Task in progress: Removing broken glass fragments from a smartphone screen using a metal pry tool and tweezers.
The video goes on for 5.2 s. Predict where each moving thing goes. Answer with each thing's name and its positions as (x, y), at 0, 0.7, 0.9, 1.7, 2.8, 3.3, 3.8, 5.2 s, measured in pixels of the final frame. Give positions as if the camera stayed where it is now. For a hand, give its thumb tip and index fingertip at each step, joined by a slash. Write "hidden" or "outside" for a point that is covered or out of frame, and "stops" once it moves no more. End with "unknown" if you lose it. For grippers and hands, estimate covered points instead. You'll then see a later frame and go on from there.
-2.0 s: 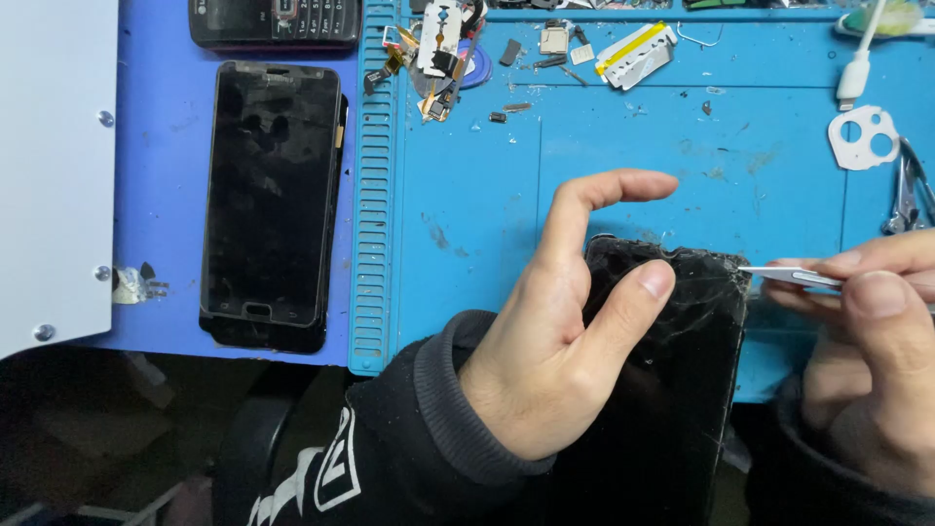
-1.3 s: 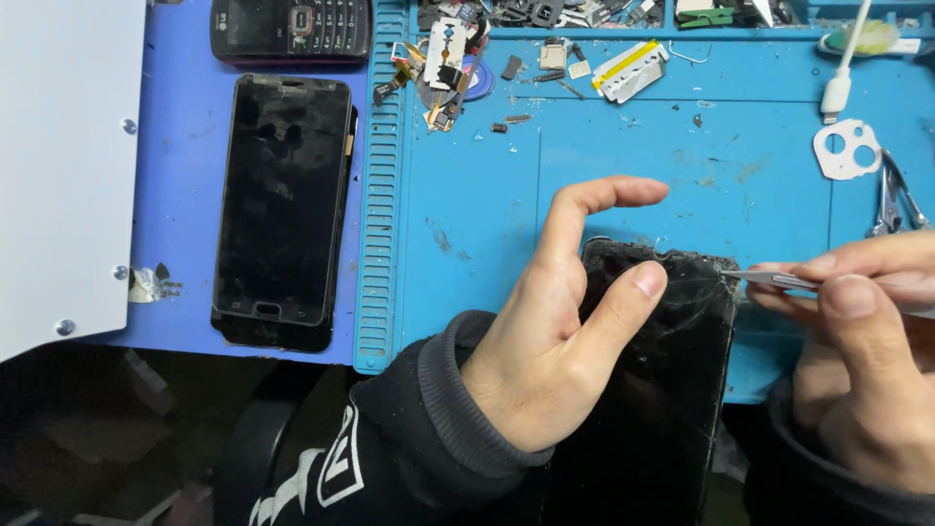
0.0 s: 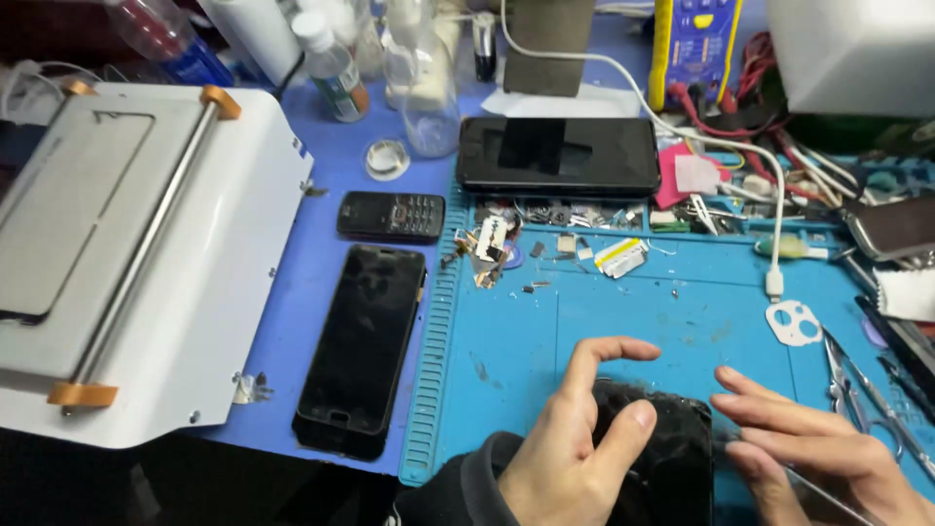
black smartphone with shattered screen: (653, 470) (664, 492) (648, 479) (645, 465) (644, 474) (645, 474) (647, 473) (649, 500)
metal scalpel pry tool: (818, 492) (867, 511) (841, 490) (855, 458) (848, 462) (857, 453) (856, 448) (821, 435)
left hand: (647, 409)/(653, 352) (653, 425)/(658, 365) (632, 405)/(631, 338) (629, 389)/(622, 321) (633, 403)/(623, 332) (634, 405)/(628, 333) (635, 403)/(629, 332) (640, 425)/(632, 355)
right hand: (741, 442)/(745, 437) (762, 416)/(748, 388) (735, 403)/(727, 381) (734, 399)/(744, 400) (770, 422)/(780, 389) (799, 409)/(781, 381) (835, 425)/(818, 409) (814, 430)/(813, 424)

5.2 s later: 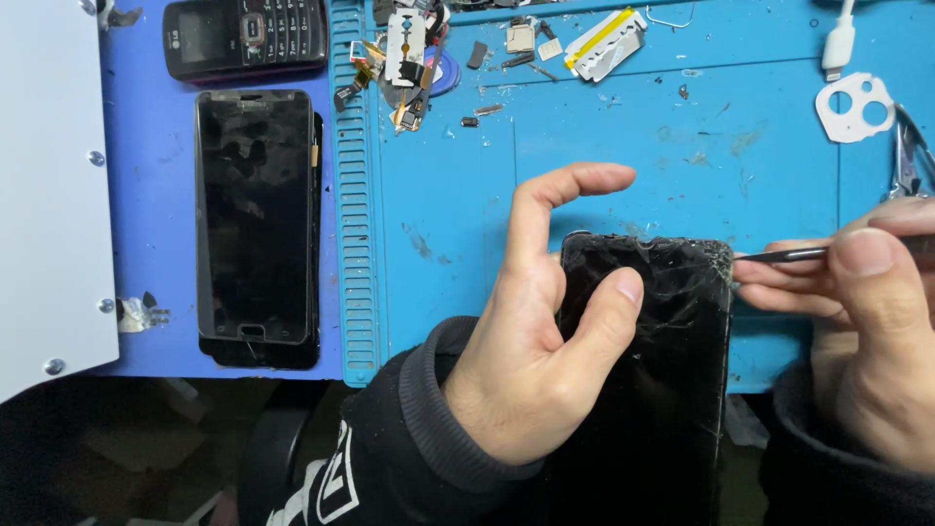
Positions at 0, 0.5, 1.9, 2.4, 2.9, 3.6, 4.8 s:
black smartphone with shattered screen: (643, 387) (638, 397) (636, 408) (648, 399) (660, 366) (664, 370) (647, 360)
metal scalpel pry tool: (877, 250) (877, 262) (878, 258) (907, 255) (901, 224) (913, 208) (893, 253)
left hand: (634, 289)/(626, 183) (644, 289)/(619, 204) (643, 289)/(618, 189) (654, 296)/(628, 187) (664, 293)/(653, 184) (676, 294)/(655, 177) (637, 267)/(609, 142)
right hand: (870, 246)/(865, 236) (848, 248)/(847, 254) (843, 245)/(858, 215) (835, 257)/(869, 247) (835, 211)/(849, 212) (841, 205)/(847, 213) (824, 228)/(848, 216)

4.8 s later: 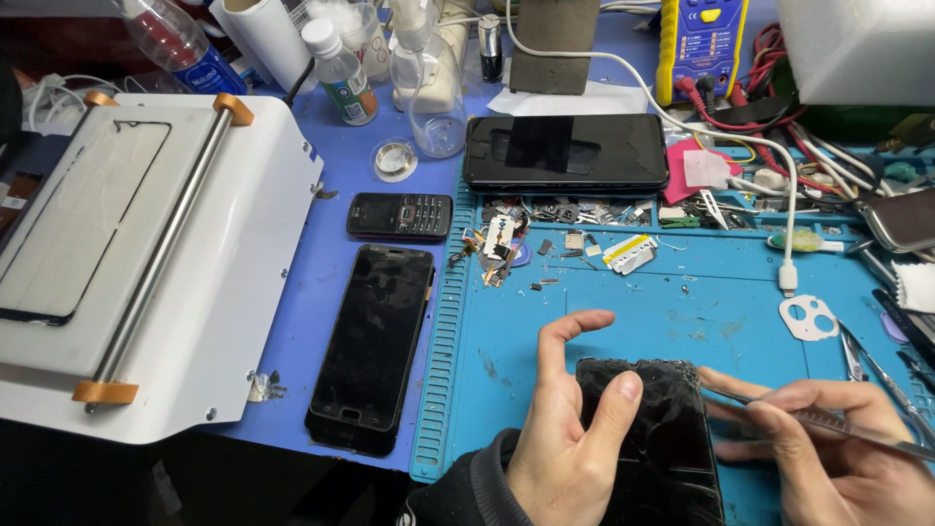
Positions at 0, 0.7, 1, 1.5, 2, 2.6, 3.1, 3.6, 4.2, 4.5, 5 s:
metal scalpel pry tool: (825, 421) (834, 448) (833, 440) (832, 444) (818, 463) (835, 467) (836, 479) (832, 458) (823, 447) (830, 430) (830, 438)
right hand: (775, 400)/(788, 393) (722, 415)/(727, 405) (740, 412)/(747, 404) (741, 409)/(754, 393) (731, 403)/(721, 389) (766, 488)/(760, 395) (796, 482)/(778, 408) (920, 437)/(797, 406) (891, 425)/(792, 397) (909, 430)/(793, 396) (863, 424)/(801, 406)

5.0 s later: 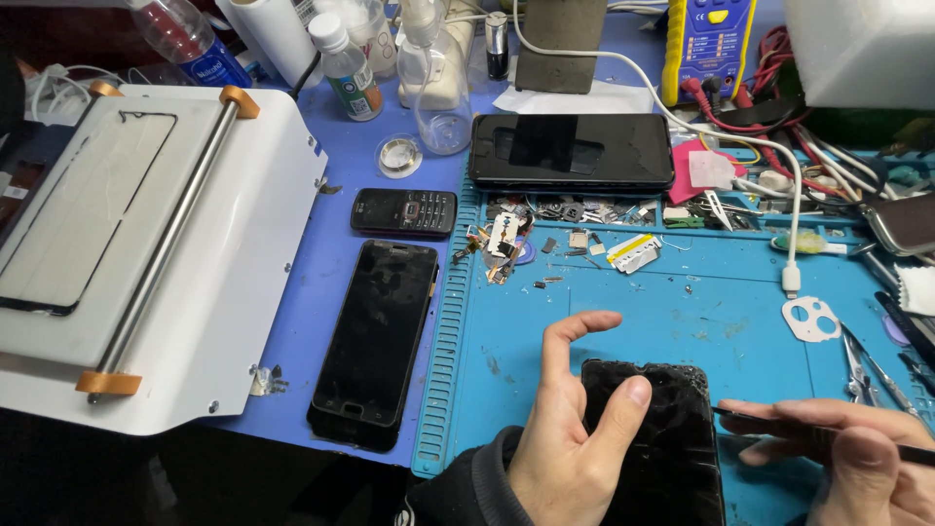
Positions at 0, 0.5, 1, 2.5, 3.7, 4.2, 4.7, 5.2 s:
black smartphone with shattered screen: (653, 453) (653, 453) (656, 457) (653, 490) (646, 501) stops
metal scalpel pry tool: (833, 435) (832, 436) (839, 424) (823, 434) (822, 428) (822, 430) (817, 430) (810, 425)
left hand: (642, 388)/(622, 320) (641, 387)/(621, 319) (635, 404)/(625, 331) (652, 416)/(632, 356) (643, 415)/(623, 362) (645, 423)/(625, 359) (636, 415)/(616, 357) (632, 408)/(610, 349)
right hand: (867, 423)/(804, 403) (848, 410)/(808, 397) (806, 393)/(805, 396) (820, 420)/(813, 457) (803, 418)/(801, 445) (803, 431)/(823, 422) (795, 417)/(797, 433) (822, 426)/(788, 442)

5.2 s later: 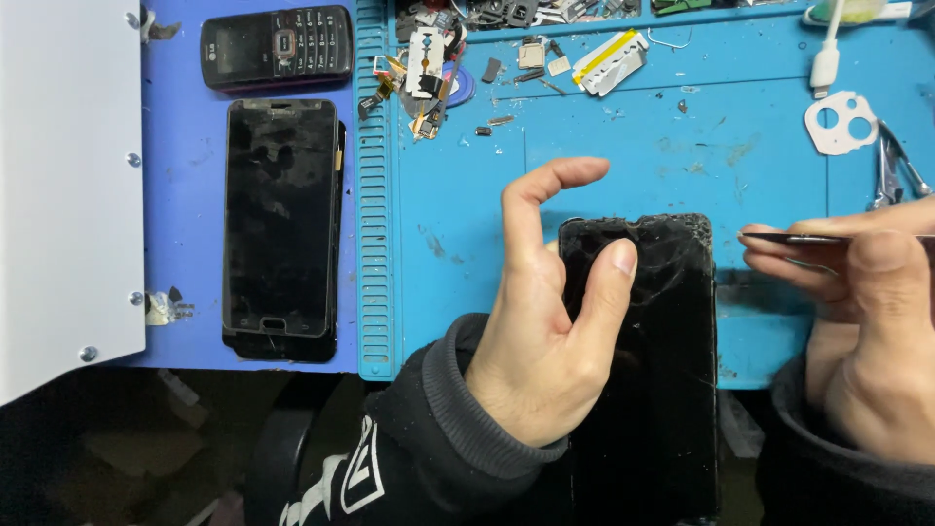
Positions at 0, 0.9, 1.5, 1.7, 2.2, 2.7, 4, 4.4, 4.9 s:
metal scalpel pry tool: (869, 240) (876, 324) (861, 326) (836, 328) (848, 384) (850, 378) (863, 336) (893, 320) outside
left hand: (631, 255)/(603, 168) (616, 274)/(592, 176) (623, 279)/(602, 177) (625, 280)/(605, 178) (627, 269)/(606, 166) (629, 273)/(608, 171) stops
right hand: (892, 243)/(825, 260) (748, 277)/(738, 257) (737, 271)/(735, 233) (737, 268)/(717, 226) (815, 257)/(783, 208) (805, 257)/(771, 220) (771, 263)/(838, 235) (817, 263)/(926, 237) outside

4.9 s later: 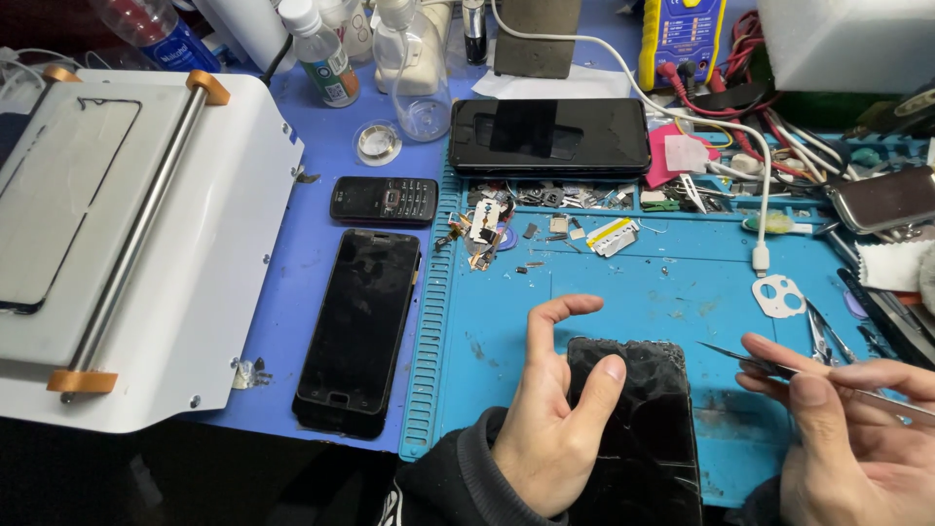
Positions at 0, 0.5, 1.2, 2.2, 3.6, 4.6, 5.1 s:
black smartphone with shattered screen: (633, 438) (633, 439) (632, 438) (633, 440) (632, 442) (622, 478) (624, 472)
metal scalpel pry tool: (833, 386) (835, 391) (832, 393) (833, 395) (829, 396) (786, 417) (793, 428)
left hand: (618, 367)/(599, 305) (618, 365)/(600, 306) (620, 366)/(601, 304) (619, 368)/(600, 309) (617, 368)/(598, 309) (613, 396)/(602, 348) (619, 400)/(607, 357)
right hand: (813, 362)/(847, 370) (813, 365)/(827, 372) (807, 368)/(831, 366) (805, 369)/(831, 366) (806, 376)/(828, 375) (800, 408)/(777, 429) (814, 435)/(781, 449)

